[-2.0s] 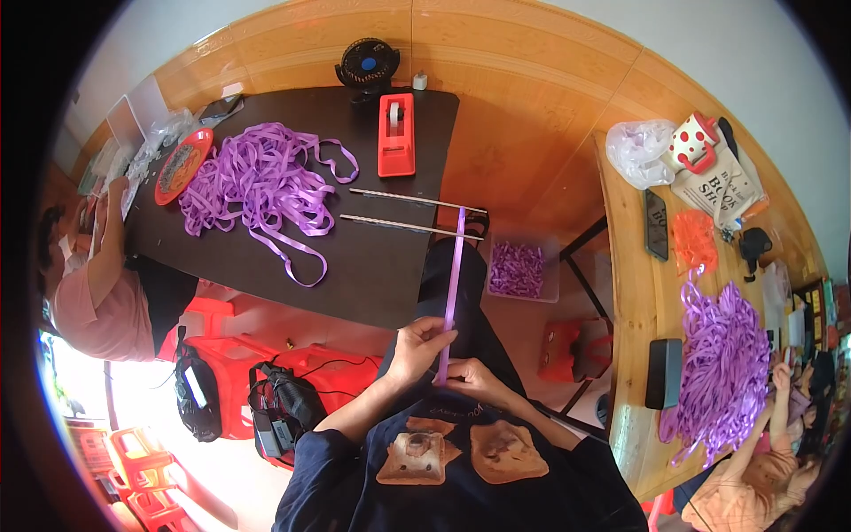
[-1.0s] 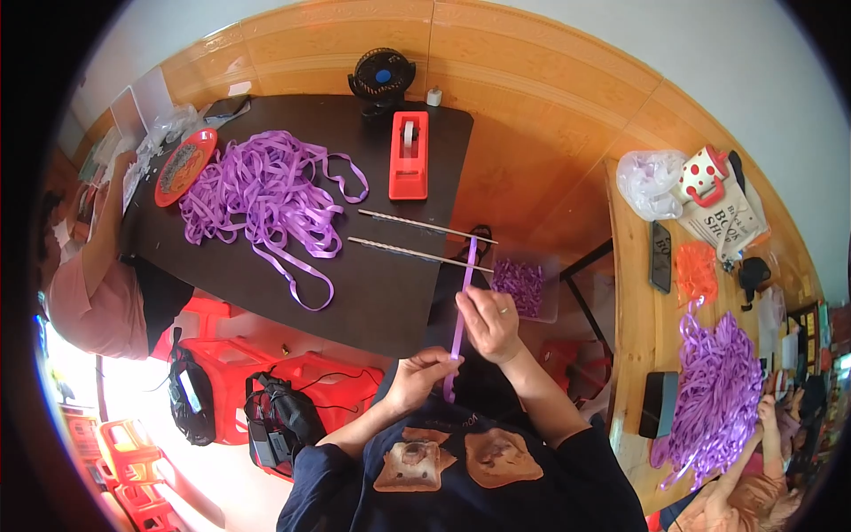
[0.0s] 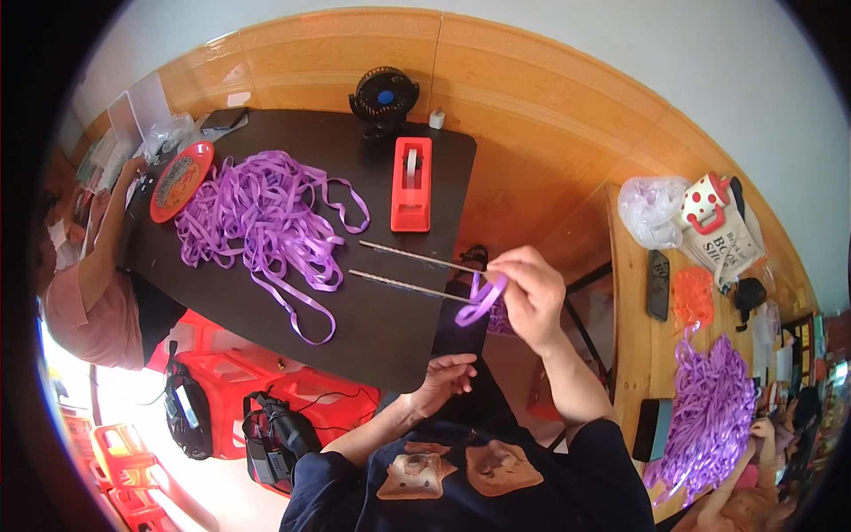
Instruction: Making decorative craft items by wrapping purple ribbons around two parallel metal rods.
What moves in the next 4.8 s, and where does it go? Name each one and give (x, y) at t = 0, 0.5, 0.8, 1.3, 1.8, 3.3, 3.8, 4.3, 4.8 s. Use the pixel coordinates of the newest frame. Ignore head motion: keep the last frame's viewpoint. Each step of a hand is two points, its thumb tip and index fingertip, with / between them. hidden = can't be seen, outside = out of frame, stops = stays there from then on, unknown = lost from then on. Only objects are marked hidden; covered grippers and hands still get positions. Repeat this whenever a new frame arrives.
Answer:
purple ribbon loop: (481, 301) (472, 258) (468, 270) (471, 293) (469, 318) (475, 275) (470, 290) stops
left hand: (461, 367)/(473, 359) (470, 306)/(476, 296) (468, 288)/(466, 270) (469, 315)/(478, 318) (459, 366)/(468, 366) (469, 295)/(467, 278) (472, 295)/(478, 287) (466, 308)/(476, 304) (465, 307)/(475, 302)
right hand: (499, 273)/(494, 268) (481, 238)/(476, 242) (472, 263)/(469, 268) (470, 328)/(469, 338) (476, 346)/(469, 332) (473, 258)/(474, 267) (474, 304)/(467, 302) (471, 327)/(463, 317) (469, 321)/(461, 319)

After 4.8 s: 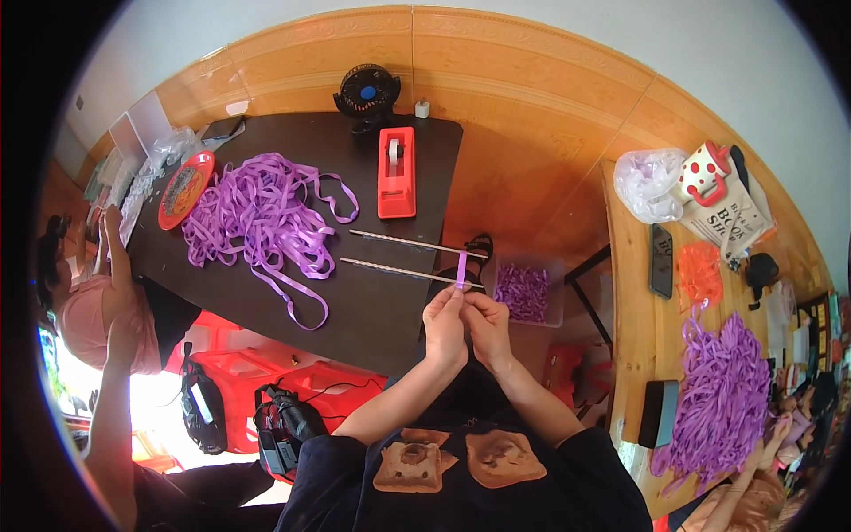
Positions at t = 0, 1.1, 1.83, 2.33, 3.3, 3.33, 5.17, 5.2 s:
left hand: (457, 289)/(467, 284) (450, 282)/(470, 284) (441, 281)/(470, 279) (438, 279)/(466, 288) (438, 285)/(468, 287) (438, 285)/(468, 288) (447, 290)/(468, 287) (448, 290)/(468, 287)
right hand: (462, 303)/(454, 302) (398, 176)/(400, 186) (408, 208)/(413, 216) (471, 252)/(475, 260) (471, 276)/(479, 277) (471, 276)/(479, 278) (480, 284)/(475, 268) (480, 283)/(475, 267)

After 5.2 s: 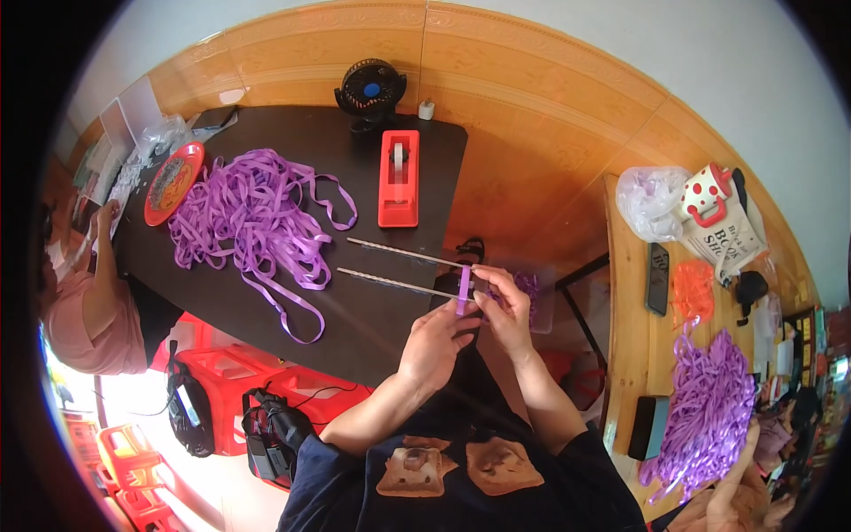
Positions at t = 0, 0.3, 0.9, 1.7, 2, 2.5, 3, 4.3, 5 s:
left hand: (448, 304)/(468, 301) (449, 303)/(467, 300) (451, 305)/(470, 302) (452, 306)/(469, 301) (454, 309)/(469, 299) (454, 292)/(470, 303) (453, 276)/(464, 294) (461, 287)/(468, 297) (463, 288)/(463, 289)
right hand: (480, 297)/(476, 280) (474, 295)/(471, 283) (485, 291)/(484, 290) (477, 293)/(475, 291) (480, 289)/(480, 292) (492, 276)/(489, 282) (486, 287)/(488, 281) (455, 285)/(453, 259) (479, 264)/(477, 248)

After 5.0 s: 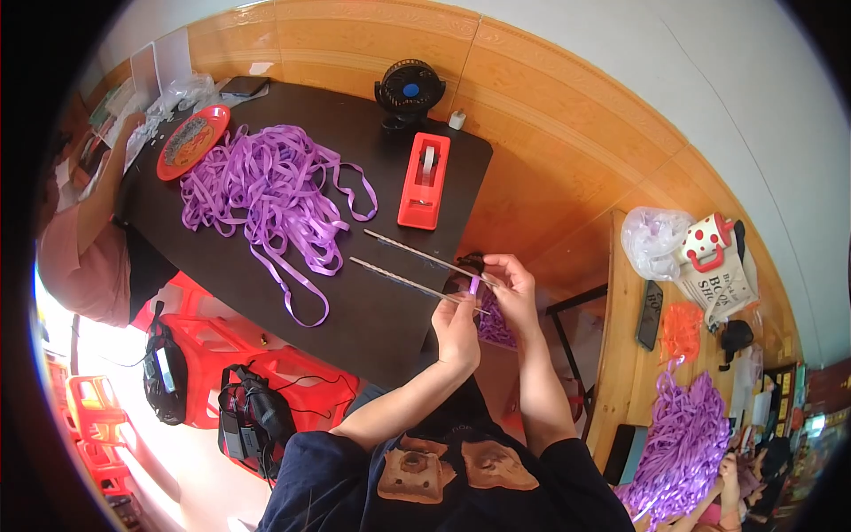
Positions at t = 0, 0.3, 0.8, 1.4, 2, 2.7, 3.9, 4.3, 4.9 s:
purple ribbon loop: (294, 286) (294, 286) (294, 286) (294, 286) (294, 286) (294, 286) (361, 322) (359, 335) (431, 334)
left hand: (469, 296)/(468, 297) (471, 295)/(470, 297) (471, 295)/(476, 293) (465, 302)/(471, 303) (464, 301)/(471, 307) (472, 347)/(482, 348) (435, 374)/(432, 369) (435, 386)/(447, 379) (304, 274)/(318, 256)
right hand: (486, 276)/(487, 260) (499, 261)/(490, 255) (464, 292)/(465, 290) (479, 301)/(480, 298) (484, 293)/(481, 262) (493, 285)/(481, 257) (442, 374)/(430, 345) (445, 400)/(432, 361) (509, 383)/(512, 381)

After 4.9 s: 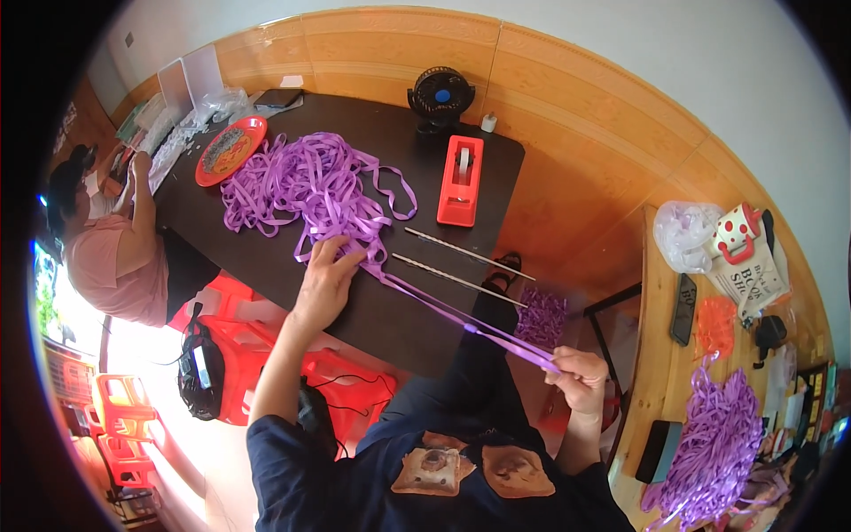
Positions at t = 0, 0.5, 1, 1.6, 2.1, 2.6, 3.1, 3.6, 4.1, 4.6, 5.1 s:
purple ribbon loop: (471, 325) (525, 352) (535, 350) (547, 364) (517, 364) (523, 338) (510, 288) (501, 302) (489, 335) (482, 332) (481, 338)
left hand: (347, 270)/(361, 253) (297, 216)/(311, 203) (515, 376)/(534, 331) (523, 373)/(527, 365) (521, 373)/(524, 364) (520, 341)/(525, 340) (505, 300)/(510, 291) (499, 327)/(507, 324) (472, 385)/(483, 388) (465, 394)/(479, 373) (456, 407)/(461, 398)
right hand: (546, 375)/(549, 373) (565, 378)/(566, 372) (563, 352)/(555, 350) (591, 340)/(590, 334) (521, 372)/(518, 351) (547, 319)/(546, 307) (522, 266)/(521, 255) (501, 308)/(499, 300) (475, 389)/(474, 396) (463, 395)/(457, 397) (447, 413)/(448, 418)

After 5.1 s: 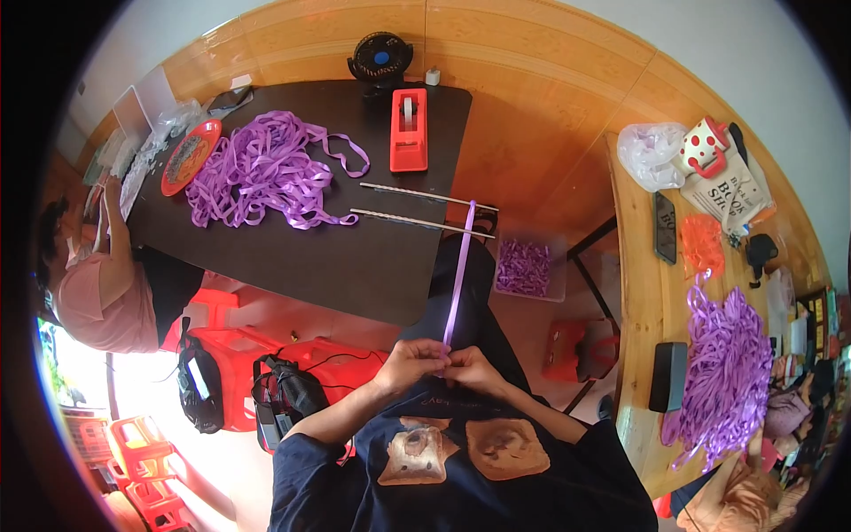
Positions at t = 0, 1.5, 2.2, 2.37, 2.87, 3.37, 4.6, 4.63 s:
purple ribbon loop: (457, 286) (477, 286) (463, 298) (462, 297) (465, 298) (464, 295) (467, 284) (466, 286)
left hand: (444, 361)/(449, 352) (479, 240)/(483, 242) (471, 257)/(477, 251) (469, 261)/(481, 258) (465, 264)/(484, 260) (456, 301)/(470, 296) (458, 318)/(466, 317) (457, 318)/(466, 317)
right hand: (437, 371)/(440, 376) (480, 361)/(481, 360) (442, 391)/(442, 388) (442, 390)/(439, 388) (444, 385)/(442, 385) (442, 380)/(446, 383) (472, 278)/(468, 264) (470, 279)/(467, 265)

